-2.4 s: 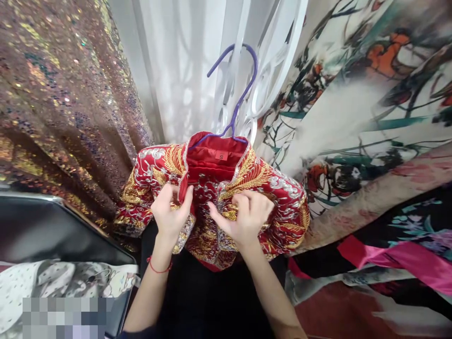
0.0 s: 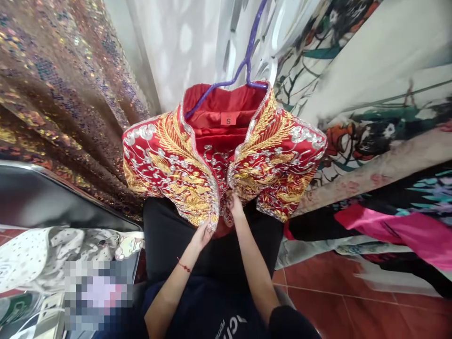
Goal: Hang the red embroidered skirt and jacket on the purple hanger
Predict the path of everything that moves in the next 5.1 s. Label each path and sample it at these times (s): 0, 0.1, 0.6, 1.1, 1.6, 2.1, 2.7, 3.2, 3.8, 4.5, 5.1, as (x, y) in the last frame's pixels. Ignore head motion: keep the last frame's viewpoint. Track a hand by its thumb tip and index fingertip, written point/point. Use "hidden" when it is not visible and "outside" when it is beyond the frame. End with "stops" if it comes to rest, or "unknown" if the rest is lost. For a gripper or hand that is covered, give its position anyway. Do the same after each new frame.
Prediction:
red embroidered jacket: (222, 165) (222, 158) (222, 155) (222, 155) (221, 154) (221, 153) (221, 153) (224, 153) (226, 154) (224, 160) (227, 162)
left hand: (212, 218)/(212, 216) (210, 214)/(209, 211) (202, 211)/(200, 207) (203, 216)/(204, 215) (207, 221)/(207, 220) (208, 218)/(207, 216) (210, 221)/(207, 212) (212, 221)/(210, 215) (211, 219)/(207, 214) (211, 223)/(210, 219) (207, 235)/(207, 233)

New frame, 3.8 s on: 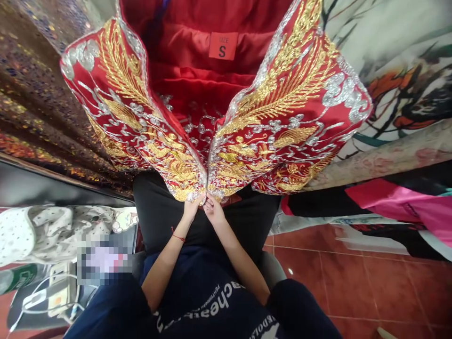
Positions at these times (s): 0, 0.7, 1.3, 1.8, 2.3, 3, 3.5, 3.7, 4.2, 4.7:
red embroidered jacket: (222, 122) (220, 129) (223, 131) (221, 135) (218, 131) (210, 126) (212, 128) (208, 130) (206, 140) (209, 136)
purple hanger: (158, 11) (158, 11) (158, 11) (158, 11) (158, 11) (158, 11) (158, 11) (158, 11) outside outside
left hand: (205, 195)/(201, 190) (205, 200)/(205, 195) (200, 212)/(201, 208) (192, 206)/(182, 201) (198, 189)/(196, 196) (201, 184)/(204, 183) (193, 175)/(192, 177) (165, 154)/(162, 156) (43, 60)/(79, 83) (39, 64)/(51, 55)
right hand: (205, 193)/(211, 199) (206, 204)/(207, 207) (201, 204)/(202, 214) (200, 189)/(198, 200) (195, 186)/(196, 199) (184, 124)/(168, 140) (188, 110)/(181, 129) (199, 104)/(199, 139) (312, 97)/(321, 82) (315, 90)/(314, 101)

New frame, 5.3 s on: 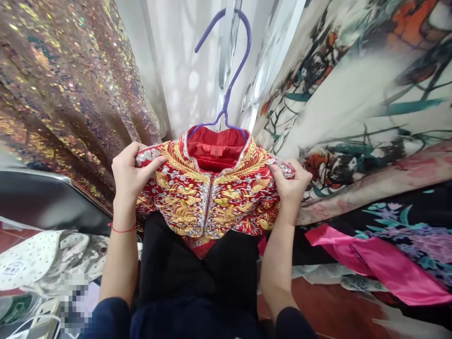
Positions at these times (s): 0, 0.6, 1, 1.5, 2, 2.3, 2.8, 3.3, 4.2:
red embroidered jacket: (212, 188) (211, 194) (213, 186) (206, 190) (211, 186) (217, 183) (219, 181) (218, 181) (225, 183)
left hand: (164, 156)/(149, 158) (163, 166)/(147, 165) (193, 167)/(172, 144) (198, 151)/(181, 151) (197, 153)/(183, 147) (185, 189)/(169, 178) (210, 208)/(206, 212) (203, 211)/(199, 212) (172, 212)/(169, 218)
right hand: (269, 162)/(276, 168) (206, 189)/(229, 172) (204, 199)/(220, 179) (212, 174)/(209, 183) (207, 183)/(205, 194) (207, 195)/(206, 206) (209, 210)/(209, 219) (203, 216)/(205, 225) (202, 219)/(203, 221)

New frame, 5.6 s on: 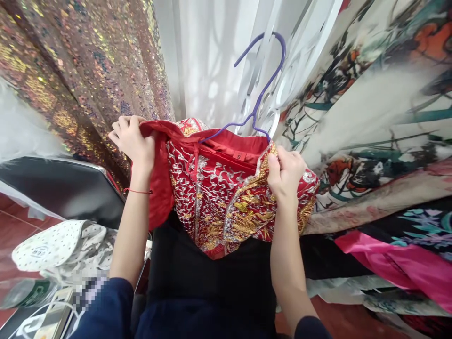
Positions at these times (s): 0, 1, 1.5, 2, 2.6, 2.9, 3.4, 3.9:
red embroidered jacket: (254, 198) (284, 218) (374, 263) (283, 277) (250, 240) (246, 253) (213, 273) (207, 284)
red embroidered skirt: (205, 198) (220, 208) (222, 224) (207, 234) (177, 221) stops
purple hanger: (255, 113) (251, 115) (247, 119) (260, 131) hidden hidden hidden hidden
left hand: (153, 130)/(147, 125) (204, 141)/(199, 153) (197, 141)/(194, 150) (204, 158)/(205, 155) (229, 205)/(225, 188) unknown
right hand: (269, 153)/(276, 168) (306, 177)/(299, 180) outside/(443, 224) (370, 244)/(316, 222) (219, 203)/(218, 187) (263, 194)/(258, 189) (263, 178)/(268, 186) (255, 180)/(259, 175)

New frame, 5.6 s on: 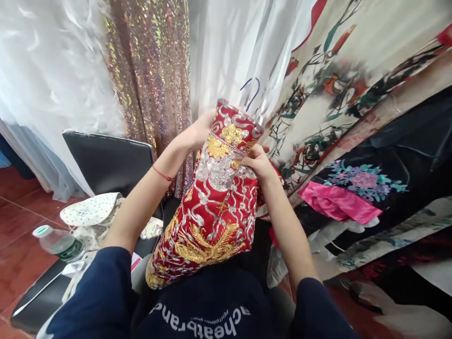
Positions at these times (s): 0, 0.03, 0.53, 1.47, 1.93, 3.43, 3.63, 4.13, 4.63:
red embroidered jacket: (215, 207) (215, 206) (215, 147) (128, 157) (132, 159) (128, 155) stops
red embroidered skirt: (272, 184) (272, 184) (272, 184) (272, 184) (272, 184) (246, 185) (246, 183) (253, 181) (252, 179)
left hand: (238, 122)/(232, 127) (234, 123)/(230, 128) (193, 166)/(200, 158) (96, 148)/(107, 140) (119, 146)/(120, 149) (216, 148)/(213, 154) (219, 154)/(214, 153) (211, 162)/(213, 152) (215, 160)/(214, 152)
right hand: (238, 159)/(238, 155) (236, 159)/(237, 154) (233, 117)/(240, 116) (151, 187)/(144, 186) (161, 204)/(153, 205) (276, 188)/(266, 199) (277, 190)/(269, 197) (222, 167)/(218, 155) (223, 170)/(221, 171)

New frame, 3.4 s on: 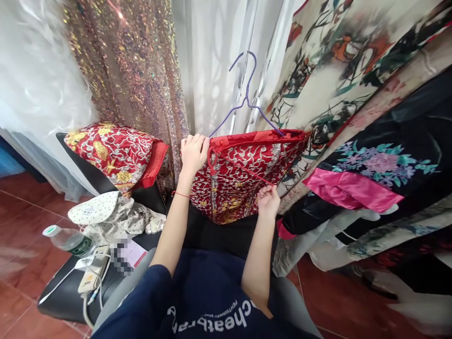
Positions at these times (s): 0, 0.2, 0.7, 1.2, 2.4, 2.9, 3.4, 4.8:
left hand: (209, 139)/(207, 146) (213, 146)/(208, 145) (206, 154)/(207, 144) (210, 153)/(208, 144) (215, 139)/(207, 148) (216, 141)/(210, 144) (219, 133)/(206, 144) (191, 123)/(189, 127)
right hand: (277, 178)/(267, 189) (278, 180)/(270, 187) (216, 160)/(212, 146) (217, 163)/(217, 163) (210, 150)/(211, 152) (205, 149)/(205, 155) (204, 163)/(202, 166) (276, 160)/(267, 159)

